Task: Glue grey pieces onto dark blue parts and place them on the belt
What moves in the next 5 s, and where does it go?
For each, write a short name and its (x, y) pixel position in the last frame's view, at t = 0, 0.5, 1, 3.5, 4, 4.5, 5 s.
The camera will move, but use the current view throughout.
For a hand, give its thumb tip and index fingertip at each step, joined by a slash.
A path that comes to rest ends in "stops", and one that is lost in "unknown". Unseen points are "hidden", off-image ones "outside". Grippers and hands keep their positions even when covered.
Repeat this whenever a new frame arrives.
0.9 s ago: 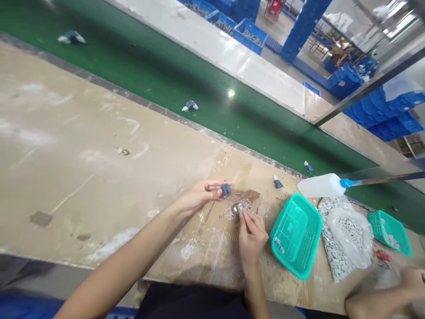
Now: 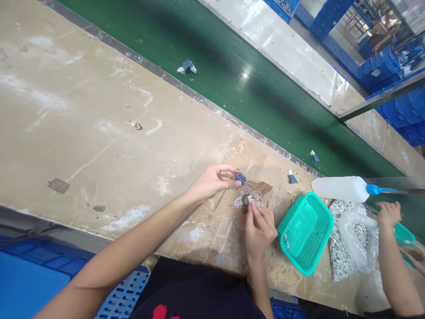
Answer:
dark blue part with white tip: (240, 178) (256, 210) (259, 212) hidden hidden hidden (280, 113)
small grey piece: (250, 199) (264, 214) (261, 212) hidden hidden hidden hidden
left hand: (243, 187)/(240, 177) (254, 220)/(253, 207) (254, 217)/(253, 208) unknown
right hand: (252, 209)/(250, 202) (266, 223)/(266, 214) (262, 222)/(262, 212) unknown

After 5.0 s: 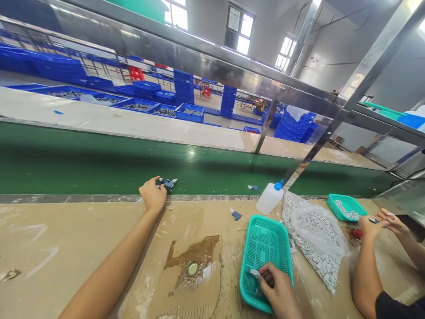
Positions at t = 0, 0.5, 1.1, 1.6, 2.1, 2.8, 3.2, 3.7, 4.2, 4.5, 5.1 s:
dark blue part with white tip: (167, 184) (24, 198) stops
dark blue part with white tip: hidden (173, 183) (185, 238) (180, 268) (164, 265) (174, 263) (176, 265) (188, 290) (188, 289) (188, 281) (164, 265)
small grey piece: (254, 273) (266, 262) (246, 266) (214, 277) (196, 271) (188, 271) (187, 272) (193, 286) (185, 285) (184, 273) hidden
left hand: (163, 184)/(161, 179) (177, 186)/(176, 183) (190, 244)/(189, 235) (179, 271)/(186, 263) (169, 269)/(165, 270) (168, 277)/(174, 268) (169, 279)/(174, 271) (184, 304)/(186, 292) (181, 300)/(187, 293) (184, 290)/(191, 272) (157, 272)/(159, 258)
right hand: (256, 275)/(256, 280) (270, 263)/(265, 261) (252, 267)/(247, 267) (210, 284)/(214, 273) (201, 276)/(197, 266) (196, 279)/(189, 273) (196, 280)/(189, 272) (203, 290)/(193, 284) (193, 299)/(177, 290) (191, 290)/(179, 279) (270, 274)/(269, 269)

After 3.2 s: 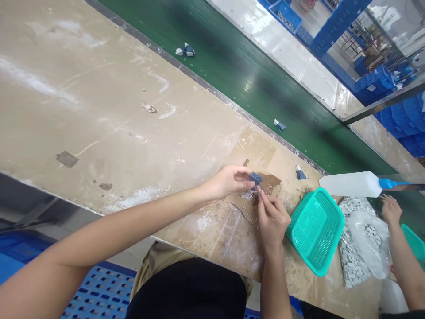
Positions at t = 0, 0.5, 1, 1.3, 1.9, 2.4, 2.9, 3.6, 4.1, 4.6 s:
dark blue part with white tip: (255, 179) (258, 203) (253, 201) (250, 194) (229, 167) (222, 77) (188, 48) stops
dark blue part with white tip: (280, 125) (280, 125) (280, 125) (280, 125) (280, 125) (280, 125) (281, 106) (308, 160) (295, 172) (287, 168)
small grey piece: (258, 189) (270, 205) (262, 199) (263, 190) hidden hidden hidden hidden hidden hidden
small grey piece: (295, 240) (295, 240) (295, 240) (295, 240) (295, 240) (295, 240) (316, 240) (347, 240) hidden hidden
left hand: (260, 189)/(258, 183) (261, 212)/(263, 204) (256, 206)/(259, 204) (262, 202)/(265, 193) (248, 175)/(247, 164) (243, 84)/(237, 79) (244, 94)/(240, 97) (289, 163)/(277, 156) (292, 175)/(289, 171) (300, 168)/(290, 164)
right hand: (263, 200)/(261, 190) (275, 213)/(273, 205) (263, 212)/(264, 201) (266, 206)/(262, 192) (338, 249)/(331, 242) (316, 246)/(308, 233) (296, 240)/(295, 235) (352, 246)/(346, 244) unknown

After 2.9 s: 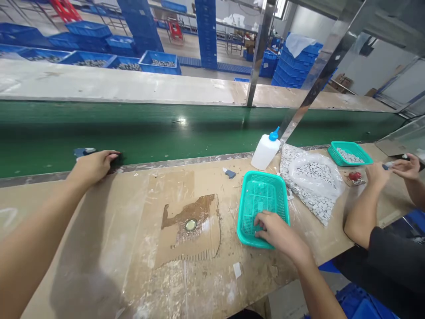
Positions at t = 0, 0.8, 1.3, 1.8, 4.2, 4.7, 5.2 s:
green plastic basket: (264, 208) (264, 208) (264, 208) (264, 208) outside outside outside
dark blue part with white tip: (115, 158) (162, 188) (212, 181) (206, 183) hidden hidden hidden
small grey piece: (272, 217) (292, 195) hidden hidden hidden hidden hidden
left hand: (115, 156)/(119, 158) (178, 189)/(177, 187) (218, 183)/(216, 180) (210, 176)/(210, 175) unknown
right hand: (259, 232)/(255, 229) (296, 197)/(297, 197) unknown

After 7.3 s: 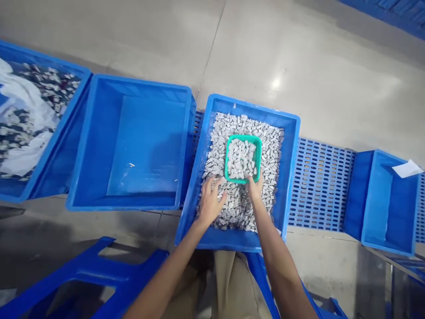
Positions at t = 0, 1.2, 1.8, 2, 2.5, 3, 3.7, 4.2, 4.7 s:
heap of small grey pieces: (242, 159) (247, 154) stops
left hand: (226, 192)/(222, 180) (230, 200)/(233, 195) (246, 172)/(239, 157) (229, 194)/(217, 184) (229, 191)/(231, 190) unknown
right hand: (250, 174)/(255, 169) (251, 172)/(252, 172) (232, 198)/(252, 188) (235, 196)/(251, 186) (236, 189)/(241, 187) (258, 161)/(262, 155) (233, 199)/(241, 193) (234, 193)/(234, 194) (255, 149)/(252, 139)

